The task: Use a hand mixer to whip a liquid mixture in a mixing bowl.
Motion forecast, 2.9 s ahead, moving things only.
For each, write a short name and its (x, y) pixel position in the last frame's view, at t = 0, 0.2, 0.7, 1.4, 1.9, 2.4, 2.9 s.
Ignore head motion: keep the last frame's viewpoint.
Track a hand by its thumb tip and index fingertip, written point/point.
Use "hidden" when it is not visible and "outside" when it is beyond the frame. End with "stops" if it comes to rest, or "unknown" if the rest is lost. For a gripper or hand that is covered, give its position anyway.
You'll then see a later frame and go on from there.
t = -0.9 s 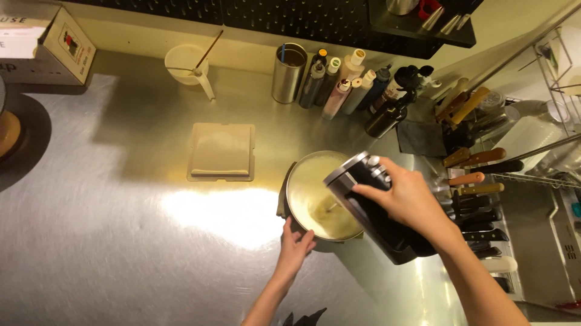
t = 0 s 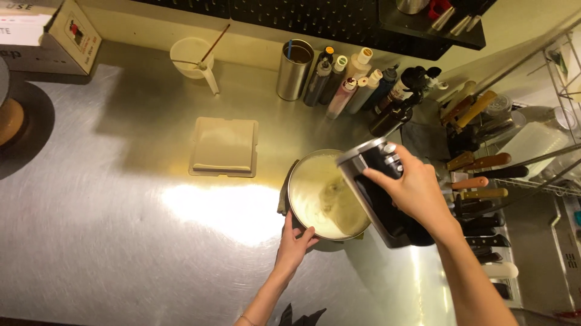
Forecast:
black and silver hand mixer: (385, 194) (367, 181) (383, 199) (393, 193) (382, 192) (370, 191) (380, 205)
left hand: (312, 229)/(294, 207) (309, 228)/(292, 204) (296, 198)/(287, 191) (290, 181)/(286, 174) (310, 225)/(289, 198) (292, 188)/(289, 179) (310, 224)/(297, 208)
right hand: (371, 175)/(381, 152) (357, 163)/(370, 142) (358, 184)/(369, 152) (368, 179)/(382, 145) (363, 177)/(376, 152) (358, 176)/(371, 146) (361, 187)/(373, 159)

